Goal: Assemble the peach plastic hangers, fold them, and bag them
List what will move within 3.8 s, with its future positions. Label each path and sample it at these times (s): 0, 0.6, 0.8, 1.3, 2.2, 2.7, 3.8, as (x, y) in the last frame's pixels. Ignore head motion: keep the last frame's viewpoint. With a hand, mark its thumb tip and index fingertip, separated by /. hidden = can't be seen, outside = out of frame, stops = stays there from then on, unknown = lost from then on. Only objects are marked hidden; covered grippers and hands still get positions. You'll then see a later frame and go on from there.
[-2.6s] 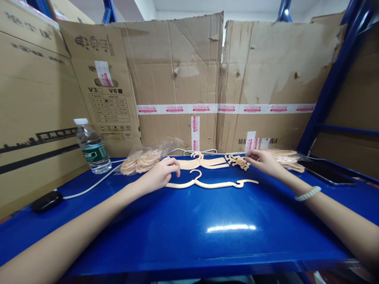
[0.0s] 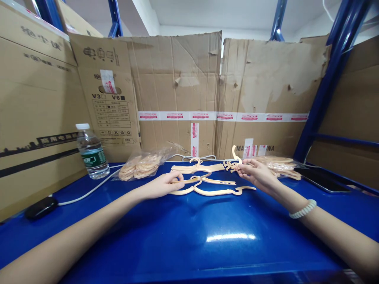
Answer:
peach plastic hanger: (201, 179) (199, 168) (200, 171) (200, 174) (200, 167) (198, 169) (193, 189)
small peach hanger end piece: (236, 156) (244, 165) (241, 166) (239, 167) (243, 163) (244, 164) (242, 191)
left hand: (186, 182)/(181, 186) (183, 179)/(181, 185) (183, 180)/(182, 185) (183, 181)/(183, 186) (184, 181)/(183, 188) (181, 180)/(178, 182) (167, 199)/(169, 189)
right hand: (238, 166)/(241, 163) (235, 171)/(239, 172) (235, 173)/(240, 173) (233, 177)/(237, 175) (232, 173)/(239, 173) (242, 163)/(239, 162) (235, 190)/(235, 186)

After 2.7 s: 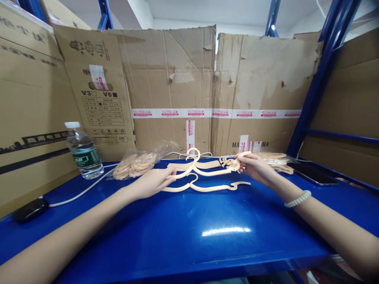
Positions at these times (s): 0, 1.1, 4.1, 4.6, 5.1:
peach plastic hanger: (194, 166) (189, 186) (196, 179) stops
small peach hanger end piece: (239, 160) (237, 186) hidden hidden (237, 176)
left hand: (177, 177)/(173, 179) (163, 197)/(165, 186) unknown
right hand: (237, 159)/(234, 158) (230, 186)/(230, 182) (229, 185)/(224, 184) (229, 185)/(224, 184) (226, 165)/(221, 165)

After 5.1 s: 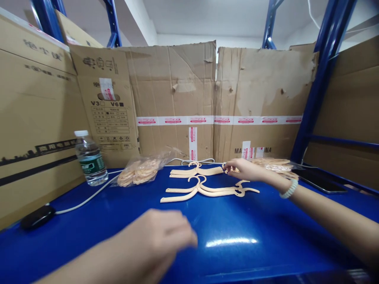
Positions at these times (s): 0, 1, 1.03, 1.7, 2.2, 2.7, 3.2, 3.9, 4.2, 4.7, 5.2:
peach plastic hanger: (198, 173) (198, 172) (198, 172) (197, 161) (198, 184) (195, 177) (193, 177) (193, 178) (194, 179) (196, 182) (193, 176)
small peach hanger end piece: hidden hidden hidden (232, 163) (233, 166) (241, 158) (223, 167) (236, 162) (237, 166) stops
right hand: (229, 172)/(224, 171) (234, 171)/(228, 172) (234, 171)/(229, 172) (236, 161)/(231, 163) (235, 172)/(233, 168) (236, 159)/(234, 159) (230, 167)/(230, 163) (230, 173)/(233, 171) (232, 176)/(234, 176) (230, 178)/(232, 179) (226, 178)/(232, 177)

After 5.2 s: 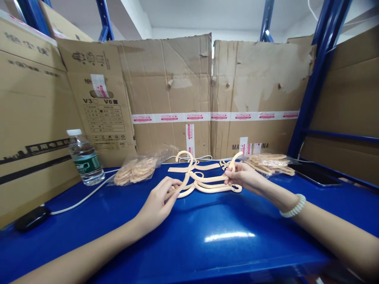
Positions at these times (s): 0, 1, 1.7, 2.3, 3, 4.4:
peach plastic hanger: (189, 173) (197, 183) (196, 183) stops
small peach hanger end piece: (233, 163) (239, 180) (237, 179) stops
left hand: (179, 190)/(183, 187) (177, 199)/(179, 202) (177, 199)/(177, 202) (175, 197)/(178, 201) (178, 194)/(186, 188) (176, 193)/(182, 193)
right hand: (222, 174)/(228, 173) (248, 190)/(246, 191) (245, 187)/(242, 186) (226, 181)/(223, 179) (215, 192)/(210, 188) (228, 165)/(229, 168)

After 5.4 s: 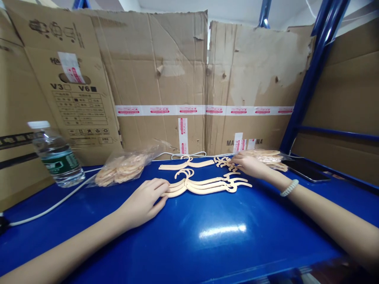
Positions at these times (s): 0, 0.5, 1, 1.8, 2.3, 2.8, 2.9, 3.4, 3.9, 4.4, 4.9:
peach plastic hanger: (188, 164) (188, 164) (188, 164) (188, 165) (188, 162) (184, 172) (184, 176) (185, 181) stops
small peach hanger end piece: (233, 160) (231, 162) (233, 162) (228, 156) (226, 153) (240, 162) (239, 163) (234, 167) (231, 168) (233, 164) (230, 168)
left hand: (166, 196)/(170, 196) (166, 196)/(170, 194) (165, 196)/(170, 194) (168, 171)/(175, 167) (174, 166)/(175, 167) (169, 186)/(175, 185) (168, 191)/(174, 191) (167, 194)/(174, 191) stops
right hand: (236, 165)/(229, 165) (234, 166)/(229, 166) (233, 161)/(229, 163) (234, 151)/(233, 149) (230, 160)/(230, 151) (227, 169)/(228, 169) (225, 172)/(227, 173) (227, 177)/(229, 178) (225, 183)/(228, 181) (227, 176)/(230, 176) (224, 181)/(229, 183)

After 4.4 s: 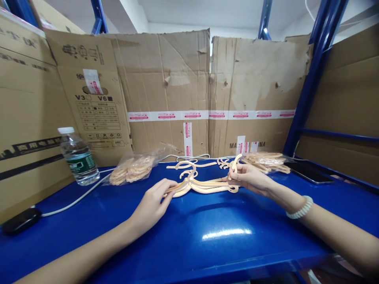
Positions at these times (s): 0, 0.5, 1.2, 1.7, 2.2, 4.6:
small peach hanger end piece: (235, 165) (232, 168) (236, 164) (237, 170) (234, 177) (233, 177)
left hand: (175, 190)/(179, 189) (175, 191)/(179, 189) (176, 192)/(182, 188) (170, 186)/(171, 187) (169, 197)/(171, 201) unknown
right hand: (229, 176)/(231, 176) (226, 180)/(231, 183) (226, 174)/(228, 175) (238, 170)/(234, 168) (242, 193)/(242, 191) (234, 182)/(237, 184)

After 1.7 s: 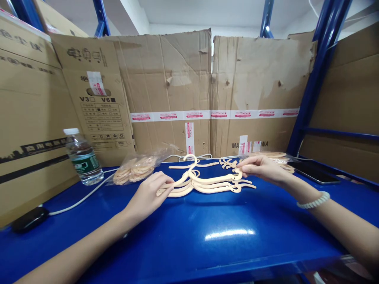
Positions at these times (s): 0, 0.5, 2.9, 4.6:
peach plastic hanger: (190, 173) (194, 183) stops
small peach hanger end piece: (239, 170) (236, 178) (236, 177) (237, 174)
left hand: (172, 186)/(174, 187) (172, 197)/(173, 201) unknown
right hand: (241, 171)/(237, 169) (244, 193)/(245, 192) (237, 183)/(239, 184) (241, 166)/(241, 167)

